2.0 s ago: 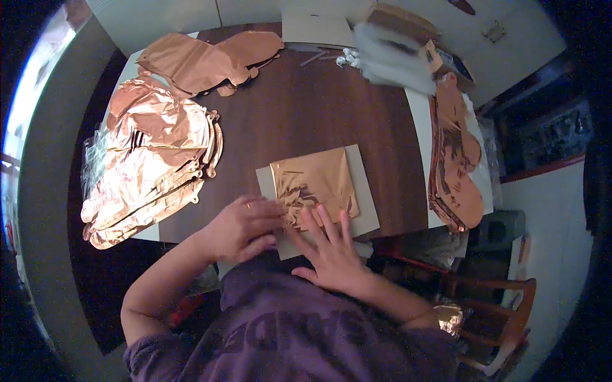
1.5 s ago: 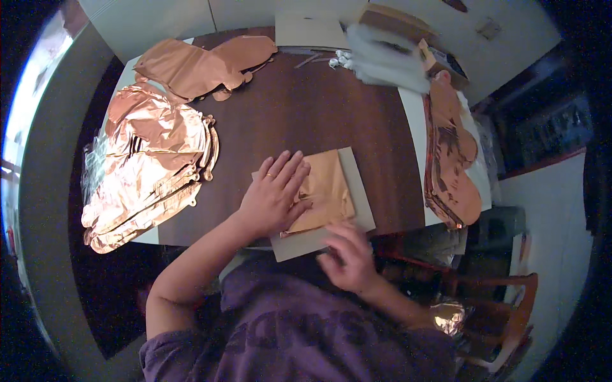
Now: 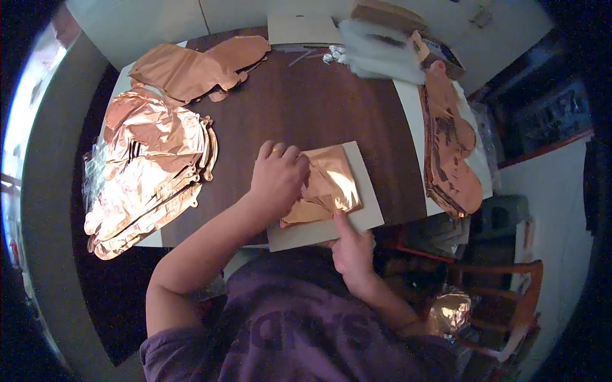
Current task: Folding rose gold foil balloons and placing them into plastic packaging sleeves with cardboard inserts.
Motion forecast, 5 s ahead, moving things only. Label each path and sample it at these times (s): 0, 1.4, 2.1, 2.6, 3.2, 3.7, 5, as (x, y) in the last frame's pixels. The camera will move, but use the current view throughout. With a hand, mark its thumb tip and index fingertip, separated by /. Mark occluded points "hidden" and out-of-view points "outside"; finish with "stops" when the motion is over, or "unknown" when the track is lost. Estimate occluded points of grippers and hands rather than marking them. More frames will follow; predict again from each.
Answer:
folded rose gold foil balloon: (320, 186) (304, 189) (307, 183) (315, 190) (316, 193) (311, 184) (315, 179)
cardboard insert card: (321, 196) (311, 200) (311, 196) (313, 206) (354, 141) (308, 193) (308, 193)
left hand: (308, 181)/(301, 161) (275, 213)/(262, 163) (286, 221)/(296, 197) (286, 215)/(294, 203) (282, 213)/(291, 200) (280, 219)/(293, 199) (281, 183)/(294, 163)
right hand: (337, 212)/(342, 203) (311, 187)/(322, 147) (321, 180)/(334, 141) (363, 238)/(357, 240) (391, 174)/(395, 176) (376, 144)/(382, 145) (333, 227)/(334, 192)

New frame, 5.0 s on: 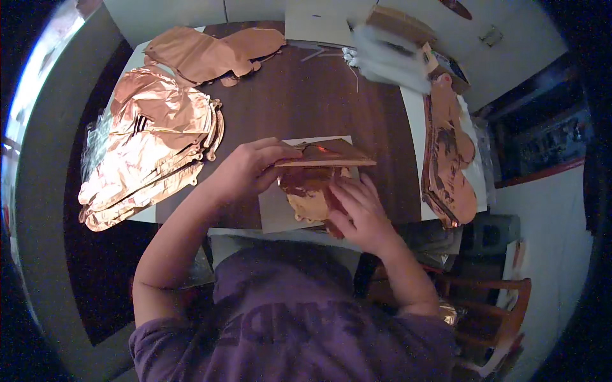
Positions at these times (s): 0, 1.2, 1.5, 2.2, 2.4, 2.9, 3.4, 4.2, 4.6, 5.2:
folded rose gold foil balloon: (316, 170) (311, 181) (310, 182) (332, 211) (331, 212) (365, 194) (401, 194) (319, 229) (324, 223) (337, 226)
cardboard insert card: (306, 187) (306, 187) (306, 187) (320, 212) (325, 213) (363, 194) (398, 192) (315, 231) (319, 225) (334, 226)
clear plastic packaging sleeve: hidden hidden hidden hidden hidden (393, 61) (400, 62) (314, 145) (324, 141) (309, 145)
left hand: (282, 170)/(297, 152) (290, 219)/(298, 191) (312, 208)/(305, 155) (319, 244)/(316, 186) (323, 240)/(321, 182) (384, 62)/(381, 58) (389, 48)/(385, 47) (285, 184)/(281, 165) (299, 170)/(298, 162) (298, 188)/(292, 181)
right hand: (328, 220)/(332, 186) (336, 174)/(340, 145) (318, 178)/(329, 143) (346, 262)/(346, 257) (342, 242)/(348, 228) (381, 222)/(380, 215) (416, 220)/(414, 214) (350, 237)/(346, 213) (355, 230)/(348, 215) (355, 249)/(362, 231)

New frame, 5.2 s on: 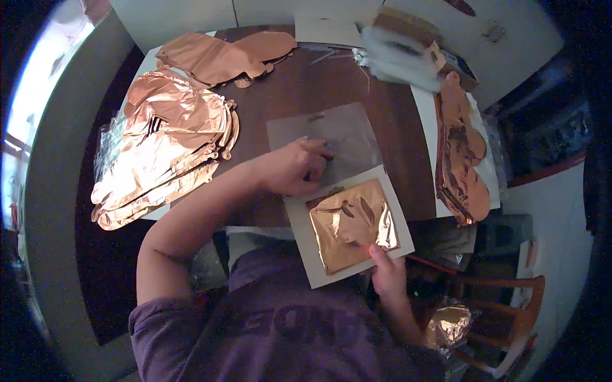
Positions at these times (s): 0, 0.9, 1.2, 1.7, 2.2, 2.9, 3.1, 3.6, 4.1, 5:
folded rose gold foil balloon: (352, 225) (339, 214) (328, 211) (310, 257) (320, 265) (322, 206) (308, 197) (315, 188) (316, 189) (320, 184)
cardboard insert card: (349, 225) (329, 208) (325, 208) (308, 253) (316, 255) (317, 205) (304, 196) (308, 183) (309, 184) (314, 178)
clear plastic packaging sleeve: (323, 143) (317, 136) (326, 136) (311, 222) (316, 251) (318, 202) (303, 194) (308, 183) (309, 186) (314, 179)
left hand: (313, 186)/(307, 180) (331, 199)/(342, 185) (265, 131)/(248, 112) (277, 250)/(279, 242) (259, 274)/(273, 274) (299, 257)/(303, 244) (295, 244)/(301, 236) (301, 175)/(290, 138) (312, 238)/(320, 195) (306, 223)/(316, 188)
right hand: (371, 248)/(377, 230) (343, 236)/(341, 224) (345, 238)/(335, 226) (372, 295)/(352, 254) (363, 272)/(355, 264) (330, 254)/(328, 233) (318, 241)/(320, 218) (323, 234)/(326, 210) (346, 247)/(351, 249) (351, 226)/(368, 220)

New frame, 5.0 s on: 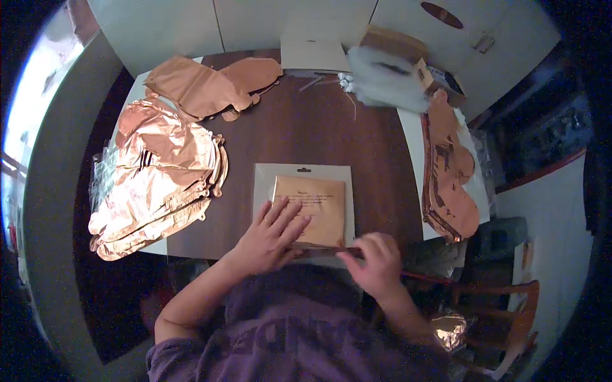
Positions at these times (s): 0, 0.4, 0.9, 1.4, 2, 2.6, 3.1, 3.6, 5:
folded rose gold foil balloon: (310, 211) (301, 202) (301, 203) (303, 206) (303, 206) (301, 200) (301, 198) (299, 197) (296, 209)
cardboard insert card: (304, 205) (297, 199) (297, 200) (298, 202) (298, 202) (297, 197) (296, 195) (294, 194) (292, 207)
clear plastic packaging sleeve: (304, 205) (297, 199) (297, 201) (298, 203) (298, 203) (297, 201) (295, 199) (294, 197) (292, 209)
thin clear plastic straw: hidden hidden hidden (321, 76) (326, 140) (330, 240) (327, 233) (329, 230) hidden
left hand: (298, 249)/(305, 217) (279, 243)/(287, 224) (283, 254)/(288, 228) (304, 250)/(314, 217) (299, 250)/(304, 228) (303, 239)/(306, 230) (303, 240)/(309, 229) (301, 251)/(316, 232) (307, 270)/(313, 256)
right hand: (341, 252)/(356, 246) (336, 238)/(343, 226) (340, 238)/(342, 228) (332, 81)/(332, 80) (341, 133)/(343, 123) (342, 258)/(337, 252) (343, 236)/(348, 219) (343, 232)/(347, 221) (347, 259)/(352, 256)

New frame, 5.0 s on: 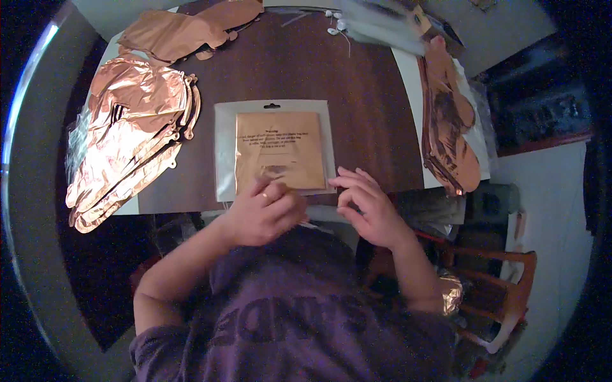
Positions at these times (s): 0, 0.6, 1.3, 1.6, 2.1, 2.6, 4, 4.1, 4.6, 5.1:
folded rose gold foil balloon: (279, 151) (283, 149) (283, 149) (283, 149) (294, 159) (300, 189) (477, 214) (484, 215) (453, 212) (475, 225)
cardboard insert card: (274, 149) (278, 146) (278, 146) (278, 146) (288, 155) (295, 181) (478, 212) (485, 212) (453, 212) (475, 223)
clear plastic packaging sleeve: (274, 152) (278, 149) (278, 149) (278, 149) (288, 155) (295, 181) (478, 212) (485, 212) (453, 212) (475, 223)
left hand: (293, 223)/(300, 206) (175, 245)/(174, 249) (156, 235)/(155, 237) (229, 235)/(223, 214) (236, 201)/(229, 195) (265, 225)/(287, 201) (261, 242)/(275, 232) (255, 241)/(269, 230) (248, 237)/(261, 220) (206, 217)/(215, 207)
right hand: (339, 210)/(345, 206) (343, 211)/(350, 207) (344, 222)/(346, 206) (330, 216)/(327, 191) (334, 199)/(340, 188) (364, 216)/(379, 196) (466, 241)/(469, 237) (479, 243)/(482, 238) (454, 224)/(455, 221) (481, 252)/(484, 248)

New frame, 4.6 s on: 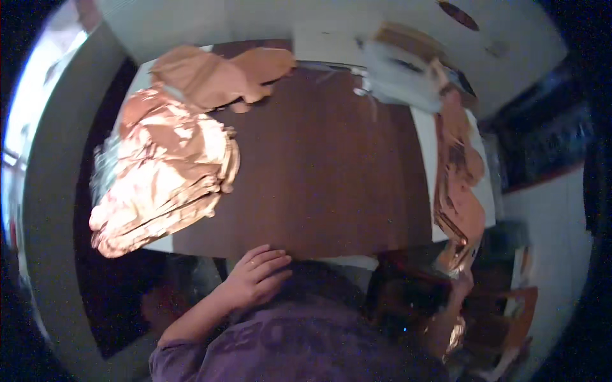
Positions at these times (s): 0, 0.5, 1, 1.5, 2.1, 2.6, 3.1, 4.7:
folded rose gold foil balloon: (459, 254) (480, 264) (465, 265) hidden hidden hidden hidden hidden
cardboard insert card: (459, 254) (480, 262) (465, 263) hidden hidden hidden hidden hidden
clear plastic packaging sleeve: (459, 254) (480, 262) (465, 263) hidden hidden hidden hidden hidden
rose gold letter A foil balloon: (164, 162) (164, 162) (164, 162) (164, 162) (153, 166) (298, 179) (325, 182) (316, 180)
rose gold lobed foil balloon: (459, 167) (459, 167) (459, 167) (459, 167) (459, 167) (459, 167) (459, 167) (549, 231)
left hand: (273, 282)/(287, 269) (237, 264)/(246, 256) (241, 255)/(249, 251) (217, 254)/(221, 248) (157, 190)/(155, 194) (321, 285)/(337, 254) (299, 209)/(302, 180) (437, 166)/(440, 143)
right hand: (459, 265)/(460, 262) (485, 288)/(488, 284) (455, 288)/(459, 283) (457, 245)/(465, 243) (289, 190)/(295, 188) (329, 146)/(337, 138) (381, 175)/(383, 159) (556, 241)/(555, 238)

